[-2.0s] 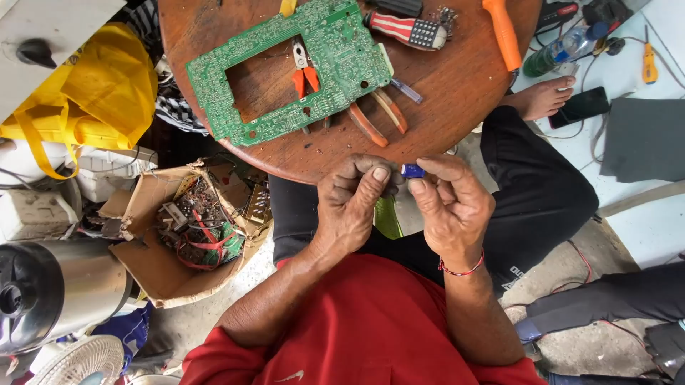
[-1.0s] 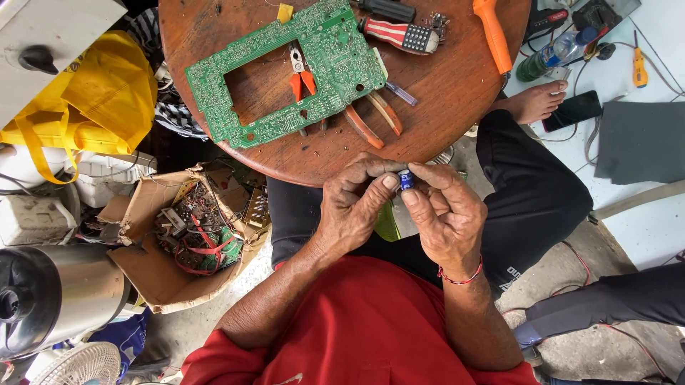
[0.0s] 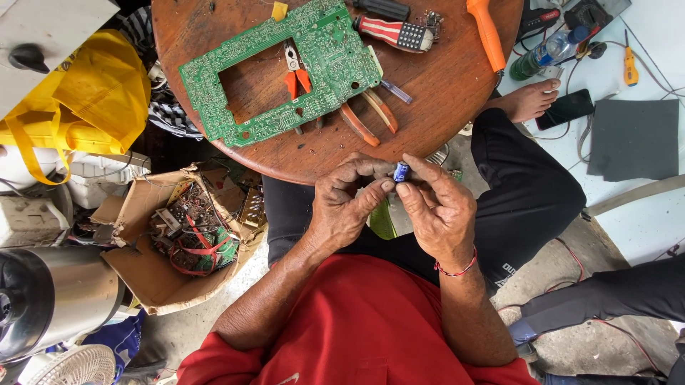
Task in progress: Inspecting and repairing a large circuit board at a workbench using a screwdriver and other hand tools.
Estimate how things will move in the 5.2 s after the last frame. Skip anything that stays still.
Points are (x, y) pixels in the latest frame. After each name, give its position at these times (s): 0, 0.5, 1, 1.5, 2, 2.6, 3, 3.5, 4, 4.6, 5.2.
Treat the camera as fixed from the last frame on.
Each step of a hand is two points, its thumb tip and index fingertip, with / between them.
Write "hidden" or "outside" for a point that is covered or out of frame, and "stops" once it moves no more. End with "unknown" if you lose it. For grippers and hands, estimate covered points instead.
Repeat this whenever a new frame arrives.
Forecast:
left hand: (400, 179)/(392, 157) (397, 180)/(390, 158) (391, 178)/(384, 159) (390, 179)/(383, 162) (382, 182)/(389, 168) (390, 186)/(392, 163) (379, 181)/(388, 157) (391, 188)/(397, 175) (396, 187)/(390, 164) stops

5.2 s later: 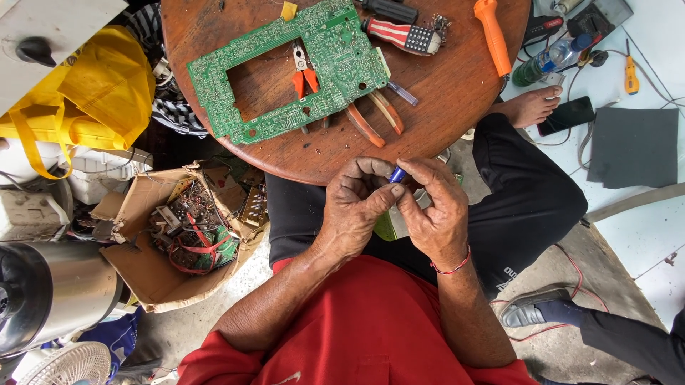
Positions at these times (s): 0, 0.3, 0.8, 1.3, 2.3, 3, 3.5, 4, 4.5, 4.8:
small blue capacitor: (397, 175) (402, 174) (403, 180) (400, 182) (381, 102) outside stops
large green and brown circuit board: (304, 70) (304, 70) (304, 70) (304, 70) (304, 70) (295, 73) (256, 1) (173, 10) (255, 1) (266, 9)
left hand: (401, 192)/(392, 165) (402, 187)/(394, 168) (407, 193)/(393, 169) (406, 196)/(393, 167) (354, 161)/(352, 140) (283, 116)/(285, 94) (202, 80)/(195, 41) (51, 88)/(121, 86) (118, 60)/(187, 68) (129, 77)/(183, 76)
right hand: (399, 180)/(402, 161) (399, 183)/(407, 162) (401, 186)/(404, 165) (401, 187)/(402, 165) (383, 113)/(385, 99) (390, 40)/(399, 10) (410, 130)/(415, 109) (392, 116)/(392, 105) (405, 113)/(401, 101) (406, 115)/(403, 100)

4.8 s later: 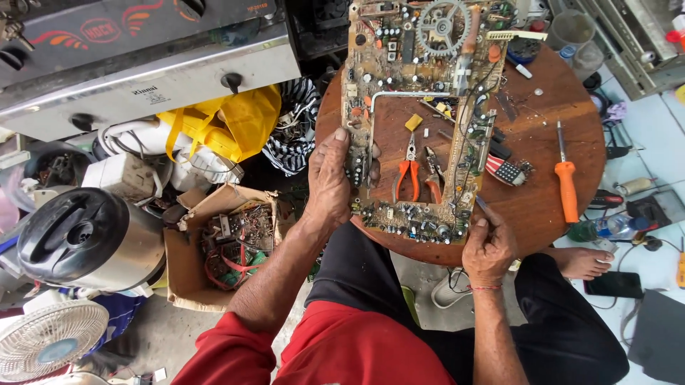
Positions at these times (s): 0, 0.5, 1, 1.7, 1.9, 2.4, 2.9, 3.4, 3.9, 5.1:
large green and brown circuit board: (423, 118) (426, 147) (434, 146) (401, 153) (419, 181) (453, 188) (460, 209) (463, 220) (467, 235) (432, 187)
left hand: (342, 128)/(367, 138) (342, 155)/(359, 164) (341, 158)/(361, 164) (345, 199)/(356, 201) (358, 217)/(370, 212) (379, 236)/(384, 222) (403, 255)/(423, 239) (403, 256)/(425, 248) (410, 271)/(428, 264) (376, 229)/(380, 222)
right hand: (484, 220)/(485, 209) (492, 223)/(500, 205) (484, 232)/(485, 218) (497, 215)/(497, 201) (429, 215)/(435, 204) (434, 215)/(430, 217) (513, 269)/(465, 236) (496, 247)/(467, 226) (488, 256)/(470, 251) (459, 248)/(477, 228)

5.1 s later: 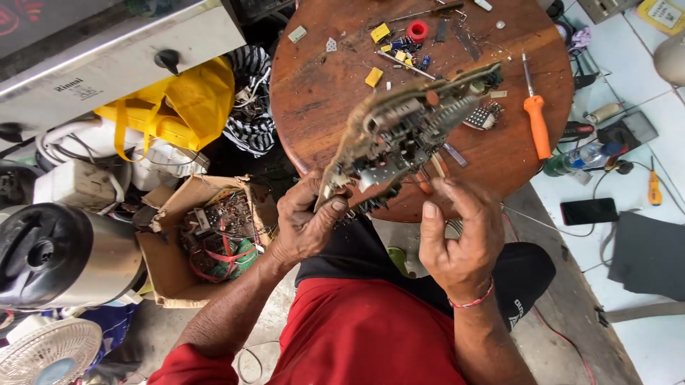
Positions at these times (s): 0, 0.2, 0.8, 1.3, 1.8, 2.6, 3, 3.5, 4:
large green and brown circuit board: (398, 144) (394, 155) (395, 165) (368, 189) (362, 187) (346, 133) (320, 112) (302, 128) (312, 133)
screwdriver with American flag handle: (474, 114) (474, 114) (474, 114) (474, 114) (474, 114) (474, 114) (474, 114) (474, 114) (434, 96)
left hand: (342, 198)/(346, 190) (336, 198)/(349, 192) (334, 208)/(344, 199) (334, 161)/(336, 180) (337, 138)/(340, 141) (361, 157)/(347, 153) (321, 135)/(315, 135) (297, 143)/(295, 148) (316, 157)/(314, 157)
right hand: (430, 205)/(445, 180) (424, 198)/(445, 176) (434, 197)/(450, 176) (473, 154)/(475, 124) (449, 189)/(431, 174) (372, 185)/(378, 175) (410, 190)/(421, 167) (411, 163)/(416, 142) (430, 124)/(433, 109)

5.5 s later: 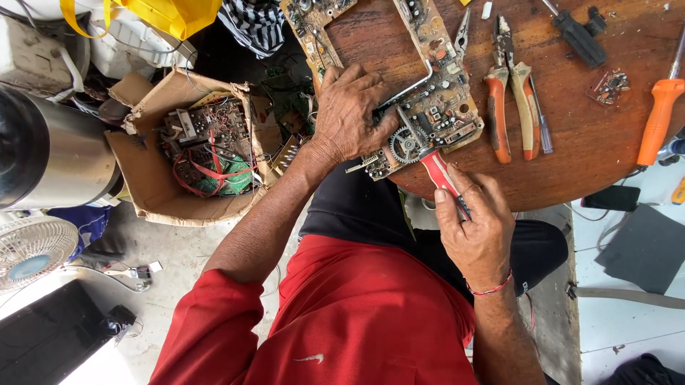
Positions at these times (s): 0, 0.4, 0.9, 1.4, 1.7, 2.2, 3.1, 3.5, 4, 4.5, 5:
left hand: (395, 112)/(390, 94) (395, 113)/(394, 92) (394, 113)/(388, 98) (395, 112)/(384, 101) (394, 109)/(386, 96) (394, 111)/(385, 100) (392, 114)/(390, 97) (384, 104)/(390, 87) (395, 107)/(397, 90) stops
right hand: (443, 190)/(451, 167) (443, 188)/(450, 165) (435, 186)/(439, 158) (428, 184)/(434, 153) (459, 198)/(468, 168) (426, 199)/(444, 182) (442, 202)/(469, 178) (441, 201)/(479, 177) (460, 203)/(479, 174) (437, 202)/(479, 172) (440, 205)/(484, 170)

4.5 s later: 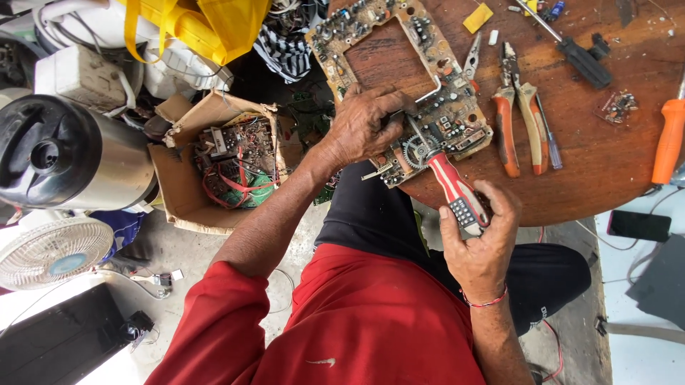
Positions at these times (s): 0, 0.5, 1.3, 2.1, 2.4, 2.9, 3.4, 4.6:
screwdriver with American flag handle: (455, 188) (455, 186) (457, 186) (459, 188) (453, 191) (474, 198) (532, 230) (574, 165)
left hand: (406, 121)/(408, 111) (406, 124)/(410, 108) (405, 118)/(407, 111) (407, 119)/(407, 110) (409, 120)/(409, 110) (411, 119)/(412, 114) (485, 57)/(479, 76) (402, 115)/(403, 112)
right hand: (446, 208)/(485, 179) (447, 209)/(491, 177) (464, 208)/(495, 180) (453, 205)/(495, 179) (452, 205)/(488, 181) (467, 214)/(512, 198) (525, 247)/(584, 243) (562, 174)/(587, 168)

